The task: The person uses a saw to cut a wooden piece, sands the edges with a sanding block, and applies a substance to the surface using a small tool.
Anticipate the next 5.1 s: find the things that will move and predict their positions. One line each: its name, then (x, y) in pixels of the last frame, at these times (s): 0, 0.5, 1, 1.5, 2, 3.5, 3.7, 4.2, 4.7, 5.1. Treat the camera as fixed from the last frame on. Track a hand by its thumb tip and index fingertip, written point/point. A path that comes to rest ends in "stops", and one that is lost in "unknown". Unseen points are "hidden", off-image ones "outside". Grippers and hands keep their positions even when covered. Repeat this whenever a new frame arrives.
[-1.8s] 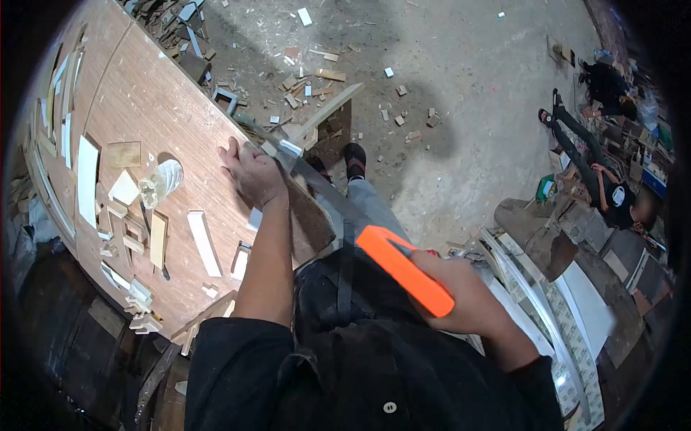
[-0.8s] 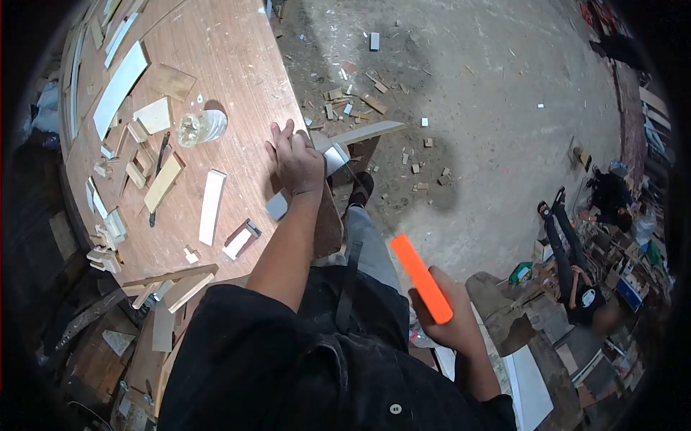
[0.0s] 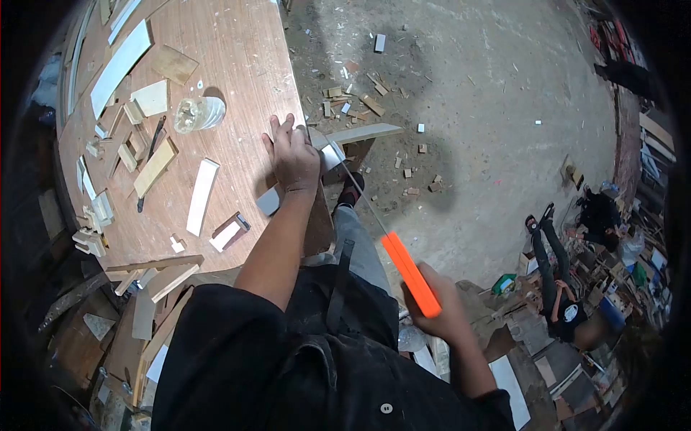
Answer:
hand saw with orange handle: (375, 215) (393, 234) (372, 206) (391, 237) (393, 256) (433, 233) (381, 204) (284, 147) (253, 142) (252, 135)
white wooden piece: (301, 179) (301, 178) (301, 177) (303, 175) (301, 176) (296, 200) (289, 237) (215, 333) (140, 348) (129, 370)
left hand: (299, 142)/(302, 135) (298, 141)/(301, 134) (296, 137)/(300, 130) (302, 139)/(302, 128) (310, 140)/(308, 132) (319, 201)/(303, 176) (299, 241)/(282, 215) (210, 328)/(188, 309) (141, 358)/(130, 324) (116, 369)/(117, 349)
right hand: (407, 291)/(418, 289) (420, 307)/(429, 300) (403, 282)/(412, 275) (425, 314)/(433, 308) (412, 348)/(425, 330) (424, 326)/(435, 317) (395, 307)/(397, 303) (303, 243)/(299, 238) (243, 241)/(232, 224) (232, 247)/(220, 230)

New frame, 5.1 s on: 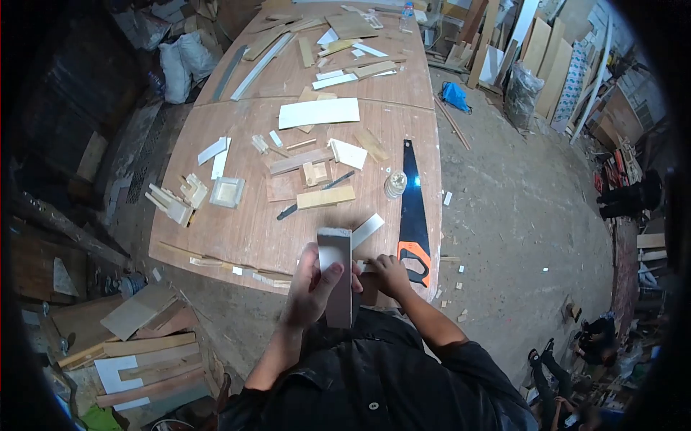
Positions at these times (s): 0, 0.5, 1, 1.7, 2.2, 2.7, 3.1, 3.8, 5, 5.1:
white wooden piece: (337, 275) (416, 277) (476, 300) (534, 310) (537, 309) (537, 311) (536, 314) (535, 307) (522, 310) (522, 308)
sanding block with reddish sandpaper: (368, 267) (454, 256) (518, 289) (567, 297) (570, 300) (565, 304) (565, 305) (558, 306) (564, 330) (563, 328)
left hand: (335, 260)/(339, 251) (426, 273)/(417, 260) (493, 300)/(487, 288) (545, 318)/(535, 289) (547, 315)/(532, 290) (549, 319)/(533, 291) (546, 324)/(533, 293) (549, 307)/(539, 277) (531, 330)/(522, 294) (533, 325)/(519, 296)
right hand: (371, 277)/(371, 260) (469, 277)/(477, 239) (525, 305)/(538, 277) (566, 314)/(582, 287) (571, 313)/(594, 282) (568, 317)/(589, 286) (568, 316)/(588, 291) (563, 321)/(578, 296) (564, 336)/(582, 321) (562, 336)/(583, 319)

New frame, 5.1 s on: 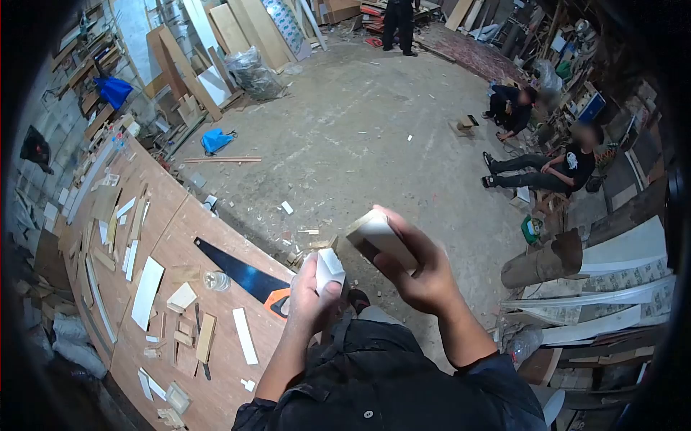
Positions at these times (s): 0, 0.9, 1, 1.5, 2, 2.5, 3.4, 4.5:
white wooden piece: (328, 276) (315, 309) (317, 299) (344, 314) (345, 299) (340, 292) (316, 282) (333, 283)
sanding block with reddish sandpaper: (380, 241) (333, 239) (340, 251) (359, 262) (359, 267) (362, 267) (376, 253) (328, 248)
left hand: (346, 282)/(327, 261) (287, 274)/(328, 288) (296, 273)/(327, 285) (345, 291)/(355, 288) (350, 293)/(356, 290) (333, 282)/(341, 282) (319, 277)/(317, 273) (343, 280)/(338, 276)
right hand: (376, 261)/(382, 212) (329, 262)/(329, 218) (342, 273)/(341, 217) (357, 281)/(350, 232) (364, 283)/(350, 239) (364, 284)/(347, 236) (386, 270)/(371, 225) (344, 263)/(321, 221)

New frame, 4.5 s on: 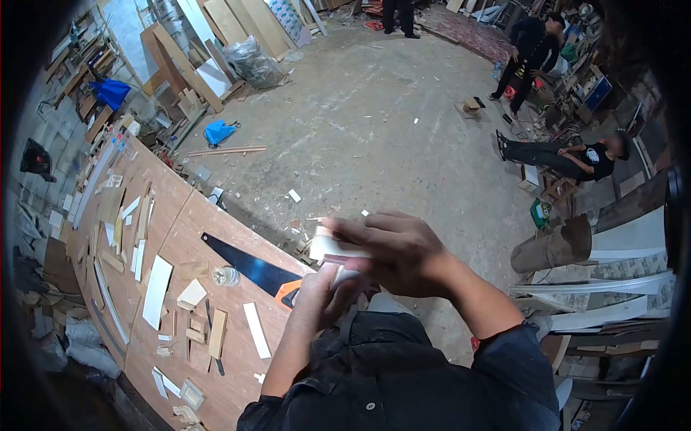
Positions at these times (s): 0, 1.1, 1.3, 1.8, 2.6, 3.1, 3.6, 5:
white wooden piece: (345, 280) (334, 256) (343, 253) (359, 246) (353, 237) (351, 230) (367, 237) (368, 253)
sanding block with reddish sandpaper: (340, 249) (395, 179) (382, 193) (405, 173) (369, 188) (362, 184) (358, 194) (370, 215)
left hand: (355, 277)/(350, 272) (316, 246)/(333, 236) (327, 245)/(348, 234) (367, 224)/(358, 216) (362, 234)/(356, 218) (362, 224)/(354, 211) (375, 236)/(370, 226) (374, 252)/(370, 234)
right hand: (357, 263)/(332, 222) (390, 205)/(391, 155) (383, 214)/(376, 164) (411, 189)/(397, 146) (375, 197)/(349, 167) (377, 191)/(350, 163) (373, 200)/(347, 174) (381, 221)/(357, 198)

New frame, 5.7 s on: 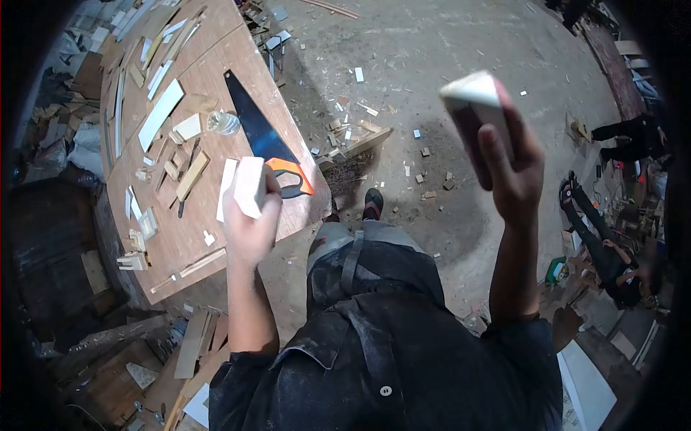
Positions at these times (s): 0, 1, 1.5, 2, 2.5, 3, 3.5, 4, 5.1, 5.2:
white wooden piece: (249, 187) (237, 296) (221, 339) (230, 356) (228, 356) (229, 357) (245, 351) (247, 364) (232, 340) (232, 337)
sanding block with reddish sandpaper: (479, 121) (281, 346) (211, 358) (199, 365) (185, 369) (193, 382) (196, 388) (194, 384) (256, 345) (258, 336)
left hand: (270, 200)/(273, 185) (256, 309)/(231, 263) (233, 354)/(214, 318) (216, 349)/(233, 322) (222, 366)/(243, 335) (222, 361)/(233, 330) (242, 360)/(257, 337) (262, 378)/(263, 347) (238, 346)/(232, 304) (238, 342)/(227, 301)
right hand: (483, 131)/(487, 85) (281, 365)/(273, 294) (223, 366)/(185, 335) (210, 371)/(174, 345) (198, 375)/(159, 352) (207, 385)/(164, 366) (210, 392)/(168, 373) (211, 389)/(169, 371) (248, 365)/(252, 300) (250, 350)/(249, 293)

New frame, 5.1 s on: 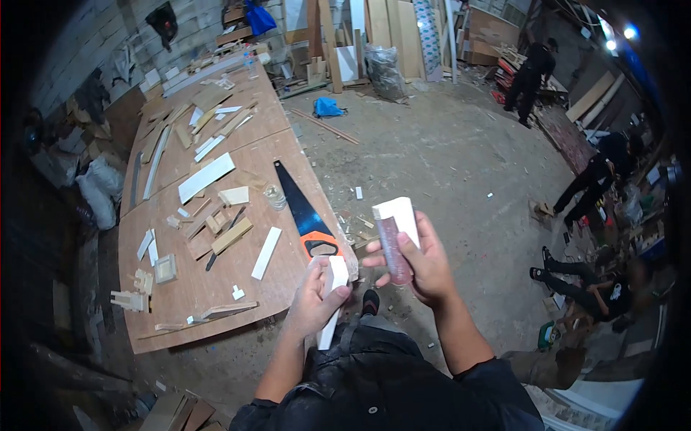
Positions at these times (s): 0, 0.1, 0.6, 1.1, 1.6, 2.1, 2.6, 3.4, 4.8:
white wooden piece: (334, 296) (334, 294) (329, 287) (329, 281) (326, 282) (322, 289) (327, 287) (321, 281) (315, 281)
sanding block with reddish sandpaper: (396, 237) (392, 241) (366, 249) (362, 260) (360, 247) (339, 259) (337, 260) (350, 264) (379, 257)
left hand: (349, 287)/(339, 265) (348, 286)/(336, 263) (343, 282)/(334, 255) (351, 289)/(331, 260) (354, 295)/(319, 267) (347, 289)/(322, 270) (350, 292)/(323, 270) (348, 285)/(322, 262) (328, 279)/(315, 268)
right hand: (404, 231)/(396, 212) (396, 235)/(389, 215) (371, 259)/(370, 224) (365, 266)/(368, 232) (365, 257)/(364, 218) (345, 273)/(336, 226) (345, 274)/(326, 230) (359, 276)/(341, 238) (405, 239)/(378, 224)

